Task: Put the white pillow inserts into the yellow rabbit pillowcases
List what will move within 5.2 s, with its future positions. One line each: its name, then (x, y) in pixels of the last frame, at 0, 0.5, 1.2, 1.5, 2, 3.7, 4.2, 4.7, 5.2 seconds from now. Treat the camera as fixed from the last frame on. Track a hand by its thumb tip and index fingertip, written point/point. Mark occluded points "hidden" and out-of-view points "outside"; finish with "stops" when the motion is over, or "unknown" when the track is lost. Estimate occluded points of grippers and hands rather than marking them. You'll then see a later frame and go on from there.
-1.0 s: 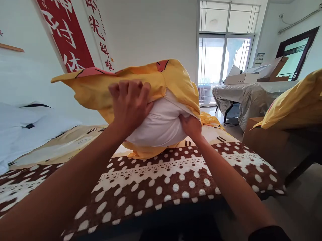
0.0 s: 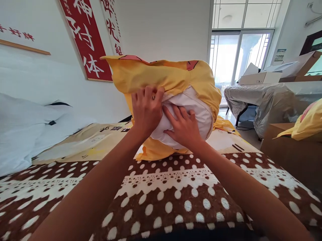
yellow rabbit pillowcase: (164, 80) (163, 80) (166, 91) (164, 90) (161, 95) (166, 129) (172, 148) (169, 154) (172, 137)
white pillow insert: (179, 114) (181, 113) (186, 112) (188, 111) (183, 117) (193, 146) (189, 152) (185, 159) (180, 167)
left hand: (156, 99)/(163, 90) (164, 99)/(171, 94) (181, 125)/(185, 125) (164, 121)/(167, 120) (166, 120)/(170, 114) (185, 205)/(188, 213) (155, 142)/(154, 131) (139, 132)/(131, 136) (118, 111)/(111, 118)
right hand: (166, 130)/(164, 108) (164, 123)/(166, 106) unknown

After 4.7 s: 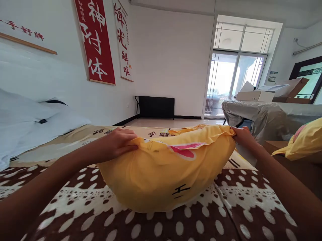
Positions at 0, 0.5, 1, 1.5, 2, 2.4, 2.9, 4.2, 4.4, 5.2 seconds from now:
yellow rabbit pillowcase: (166, 167) (171, 150) (171, 168) (174, 186) (178, 187) (177, 182) (177, 162) (175, 173) (177, 167) (181, 145)
white pillow insert: (183, 174) (177, 183) (178, 214) hidden hidden hidden (175, 209) (186, 221) (185, 213) (173, 198)
left hand: (139, 143)/(130, 146) (120, 120)/(111, 126) (121, 126)/(119, 131) (119, 152)/(117, 158) (151, 184)/(143, 187) (151, 154)/(146, 160) (150, 124)/(149, 124) (120, 151)/(115, 148) (128, 134)/(119, 140) (112, 106)/(106, 104)
right hand: (234, 135)/(231, 135) (242, 118)/(241, 119) (258, 132)/(252, 133) (255, 140)/(257, 143) (251, 147)/(251, 146) (241, 147)/(242, 147) (210, 144)/(204, 134) (261, 150)/(253, 142) (257, 143)/(256, 146) (291, 106)/(290, 102)

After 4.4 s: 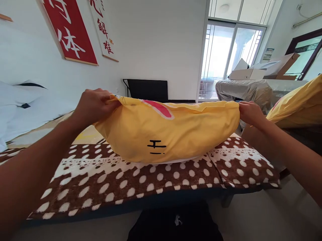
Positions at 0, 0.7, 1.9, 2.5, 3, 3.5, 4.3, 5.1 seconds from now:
yellow rabbit pillowcase: (169, 131) (171, 112) (166, 129) (164, 123) (160, 136) (160, 138) (162, 134) (171, 144)
white pillow insert: (176, 161) (166, 151) (164, 109) (159, 101) (154, 112) (161, 114) (147, 112) (171, 117)
left hand: (120, 102)/(112, 107) (99, 72)/(91, 72) (134, 117)/(136, 126) (138, 110)/(132, 113) (124, 124)/(118, 125) (139, 119)/(138, 123) (134, 119)/(129, 127) (138, 120)/(131, 129)
right hand: (237, 110)/(236, 113) (266, 72)/(266, 70) (202, 118)/(202, 120) (199, 106)/(199, 110) (210, 116)/(211, 118) (183, 118)/(185, 120) (188, 86)/(189, 93) (203, 116)/(203, 115)

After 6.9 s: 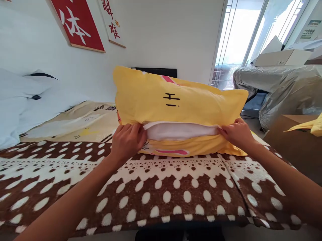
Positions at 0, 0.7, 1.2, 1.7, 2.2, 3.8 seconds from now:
yellow rabbit pillowcase: (179, 110) (175, 110) (174, 106) (177, 109) (180, 112) (174, 102)
white pillow insert: (179, 131) (171, 146) (164, 139) (159, 134) (176, 138) (179, 118)
left hand: (143, 131)/(140, 130) (119, 148)/(121, 146) unknown
right hand: (221, 129)/(226, 135) (192, 122)/(183, 123) (179, 119)/(171, 115) (185, 123)/(179, 124) (189, 125)/(186, 128) (226, 121)/(222, 122)

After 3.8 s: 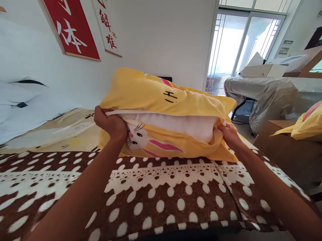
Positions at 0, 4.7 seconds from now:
yellow rabbit pillowcase: (169, 110) (148, 135)
white pillow insert: (174, 126) (148, 185)
right hand: (217, 128)/(214, 129) (238, 88)/(238, 85)

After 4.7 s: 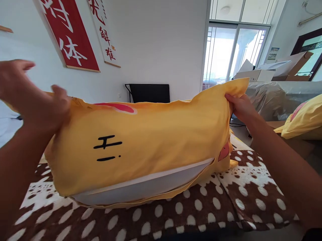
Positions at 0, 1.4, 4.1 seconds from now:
yellow rabbit pillowcase: (146, 141) (127, 141) hidden
white pillow insert: (146, 187) (101, 186) hidden
left hand: (70, 93)/(59, 78) (120, 86)/(117, 82) unknown
right hand: (226, 95)/(226, 92) (190, 96)/(192, 99) unknown

